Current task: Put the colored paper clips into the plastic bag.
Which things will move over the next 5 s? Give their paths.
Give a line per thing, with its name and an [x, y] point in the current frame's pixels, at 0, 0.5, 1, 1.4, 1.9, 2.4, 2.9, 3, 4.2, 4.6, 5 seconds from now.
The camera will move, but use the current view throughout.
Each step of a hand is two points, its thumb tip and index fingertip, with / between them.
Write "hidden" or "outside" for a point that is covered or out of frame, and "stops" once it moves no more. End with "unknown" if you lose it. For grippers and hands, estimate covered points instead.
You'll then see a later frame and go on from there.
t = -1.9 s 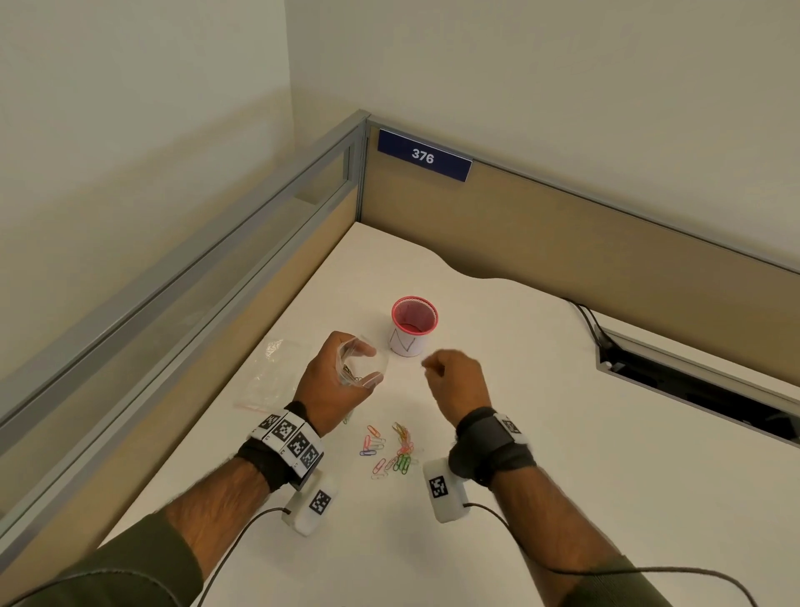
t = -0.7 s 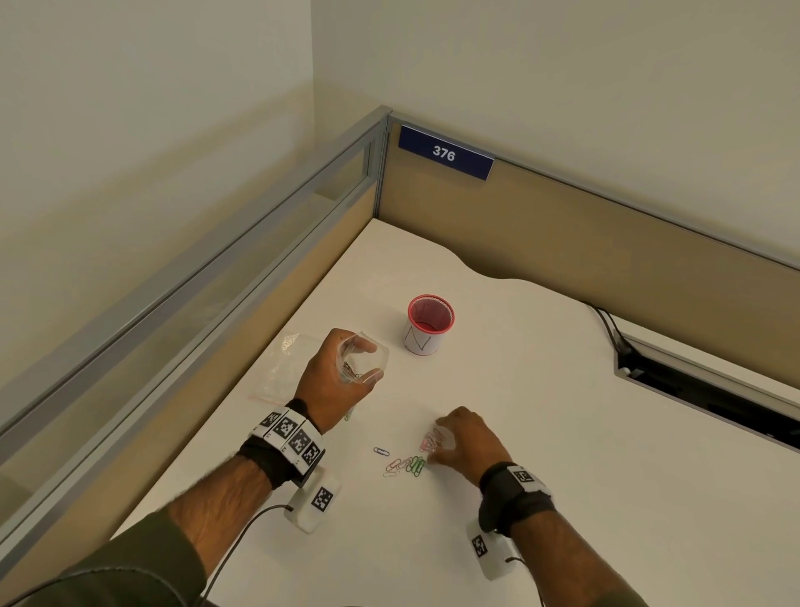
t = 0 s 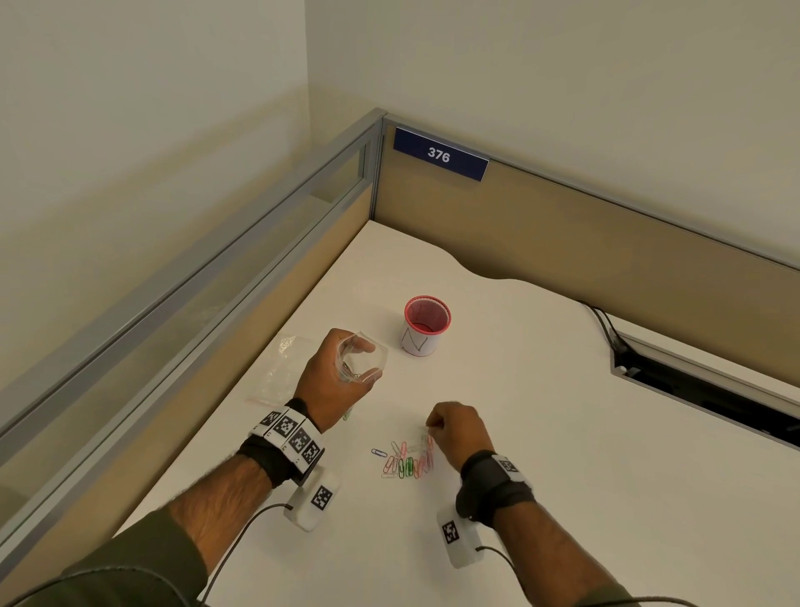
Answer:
small clear zip bag: [361, 360] [380, 365] [373, 364] [363, 361] [366, 363] [363, 361] [379, 368] [378, 369] [359, 362] stops
colored paper clips: [408, 461] [408, 461] [408, 461] [408, 461] [393, 451] [397, 454] [397, 454] [397, 454] [417, 464] [413, 451] [404, 440]
left hand: [376, 374]/[362, 347] [395, 379]/[384, 350] [386, 376]/[375, 350] [378, 374]/[366, 348] [382, 376]/[368, 349] [378, 373]/[364, 348] [397, 381]/[384, 353] [399, 384]/[384, 352] [374, 374]/[361, 349] stops
right hand: [437, 424]/[430, 425] [394, 342]/[393, 341] [447, 387]/[439, 381] [419, 451]/[416, 449] [402, 458]/[409, 453] [428, 435]/[425, 437] [396, 347]/[397, 344] [388, 350]/[387, 347] [423, 467]/[424, 432] [412, 456]/[423, 442] [406, 461]/[409, 420]

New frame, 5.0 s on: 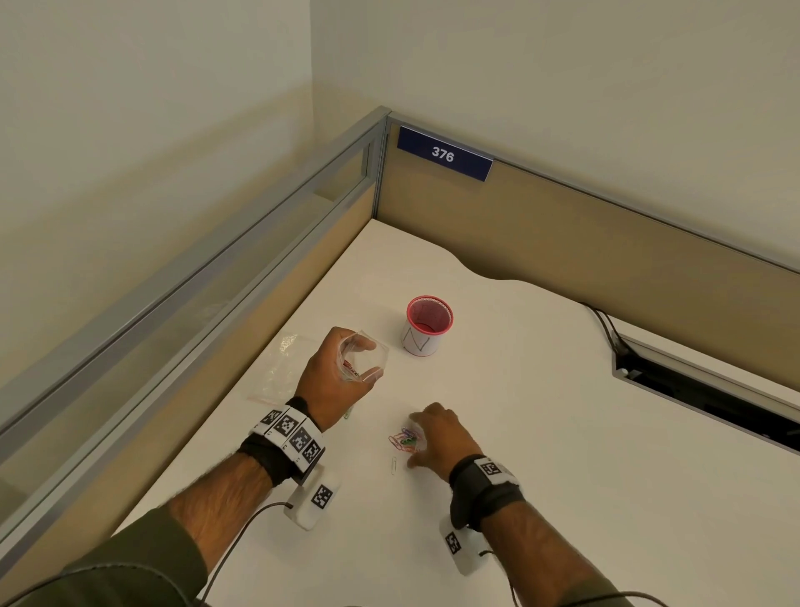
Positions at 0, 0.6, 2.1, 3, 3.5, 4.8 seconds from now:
colored paper clips: [405, 441] [395, 446] [404, 452] [411, 445] [399, 458] [404, 456]
right hand: [407, 462]/[410, 421] [409, 436]/[407, 436] [424, 414]/[416, 411] [428, 442]/[420, 438] [416, 457]/[410, 456] [430, 446]/[424, 450]

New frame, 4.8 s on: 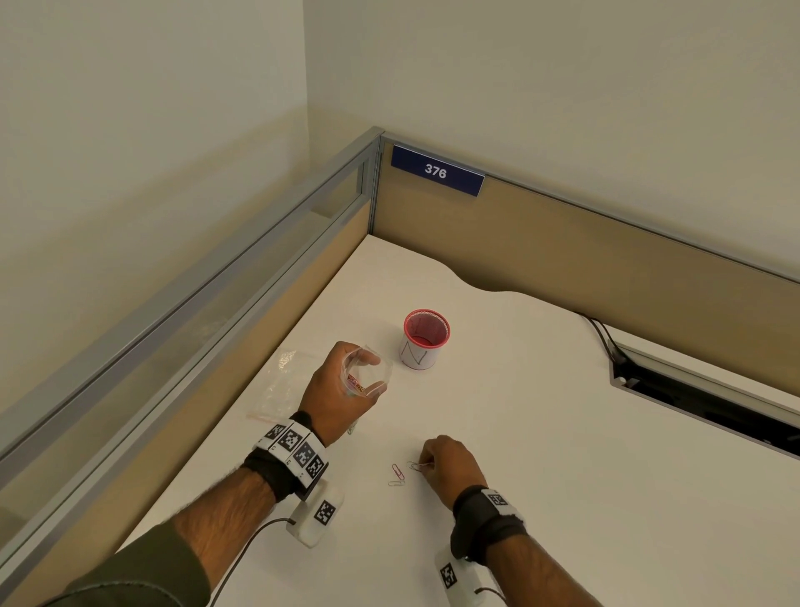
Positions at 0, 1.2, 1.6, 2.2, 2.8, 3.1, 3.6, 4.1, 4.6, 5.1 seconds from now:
colored paper clips: [404, 472] [404, 472] [392, 471] [403, 469] [415, 468] [415, 468] [415, 468] [359, 390] stops
right hand: [430, 460]/[424, 465] [419, 422]/[420, 417] [400, 465]/[403, 463] [410, 462]/[409, 458] [407, 368]/[401, 367] [417, 368]/[412, 365] [422, 468]/[427, 466] [416, 471]/[422, 461] [419, 461]/[419, 458] [411, 470]/[418, 459]

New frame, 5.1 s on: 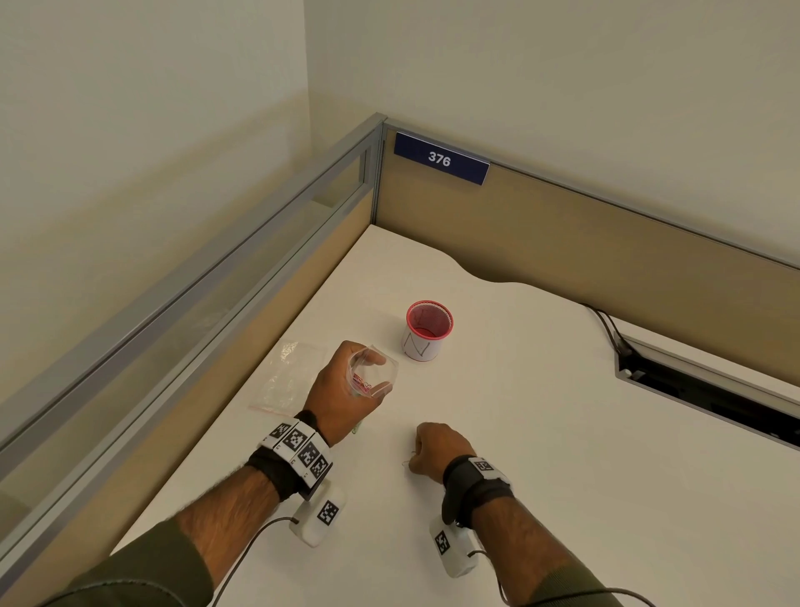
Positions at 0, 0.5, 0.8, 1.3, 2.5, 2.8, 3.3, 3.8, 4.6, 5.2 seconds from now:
right hand: [413, 461]/[419, 450] [426, 448]/[418, 445] [423, 444]/[425, 447] [421, 442]/[418, 440] [418, 464]/[417, 451] [427, 440]/[417, 426] [402, 352]/[397, 350] [434, 450]/[438, 441] [423, 455]/[430, 442] [443, 405]/[439, 405]

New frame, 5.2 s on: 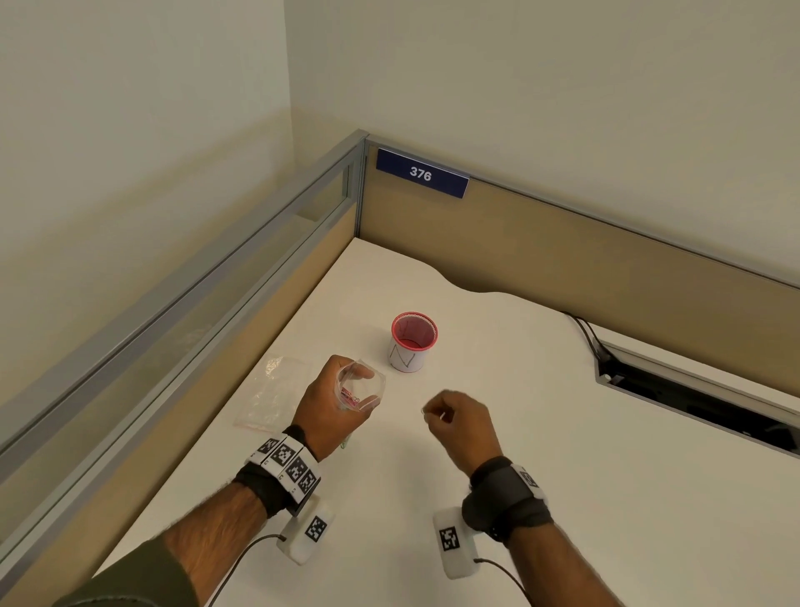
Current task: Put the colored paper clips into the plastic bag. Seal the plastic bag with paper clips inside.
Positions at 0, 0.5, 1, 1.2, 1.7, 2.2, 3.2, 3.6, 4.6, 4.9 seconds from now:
small clear zip bag: [359, 388] [358, 384] [349, 375] [352, 372] [383, 402] [375, 377] [393, 402] [400, 411] [390, 410] [395, 405]
colored paper clips: [349, 397] [349, 393] [364, 405] [370, 410] [387, 423] [368, 395] [392, 415] stops
left hand: [375, 400]/[362, 373] [377, 399]/[363, 368] [368, 394]/[361, 361] [384, 386]/[365, 354] [366, 375]/[359, 354] [357, 351]/[362, 357] [377, 377]/[372, 363] [402, 382]/[398, 376] [372, 383]/[366, 384] [367, 380]/[361, 382]
right hand: [429, 415]/[425, 415] [366, 372]/[366, 367] [342, 400]/[338, 389] [359, 389]/[355, 394] [403, 381]/[406, 385] [401, 391]/[410, 350] [416, 376]/[418, 379] [408, 374]/[409, 378] [416, 385]/[420, 388] [427, 381]/[431, 388]

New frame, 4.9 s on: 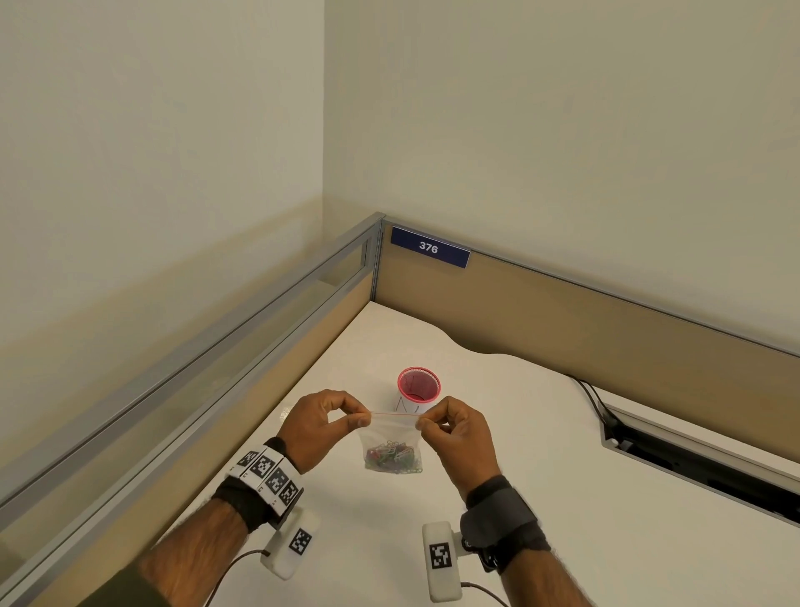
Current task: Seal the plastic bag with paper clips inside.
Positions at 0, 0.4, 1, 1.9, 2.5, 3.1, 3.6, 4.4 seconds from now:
small clear zip bag: [392, 443] [391, 443] [377, 452] [379, 450] [369, 453] [373, 446] [377, 440] [388, 450]
colored paper clips: [391, 457] [390, 458] [374, 459] [379, 457] [368, 462] [370, 460] [377, 454] [388, 461]
left hand: [369, 419]/[363, 420] [368, 411]/[364, 413] [375, 416]/[377, 413] [372, 421]/[370, 418] [370, 423]/[369, 421] [353, 416]/[350, 419] [344, 408]/[342, 412] [380, 427]/[382, 424]
right hand: [422, 422]/[426, 428] [424, 422]/[428, 424] [391, 421]/[389, 420] [389, 423]/[389, 421] [376, 423]/[379, 424] [397, 426]/[401, 430] [409, 419]/[409, 422] [409, 424]/[407, 424]

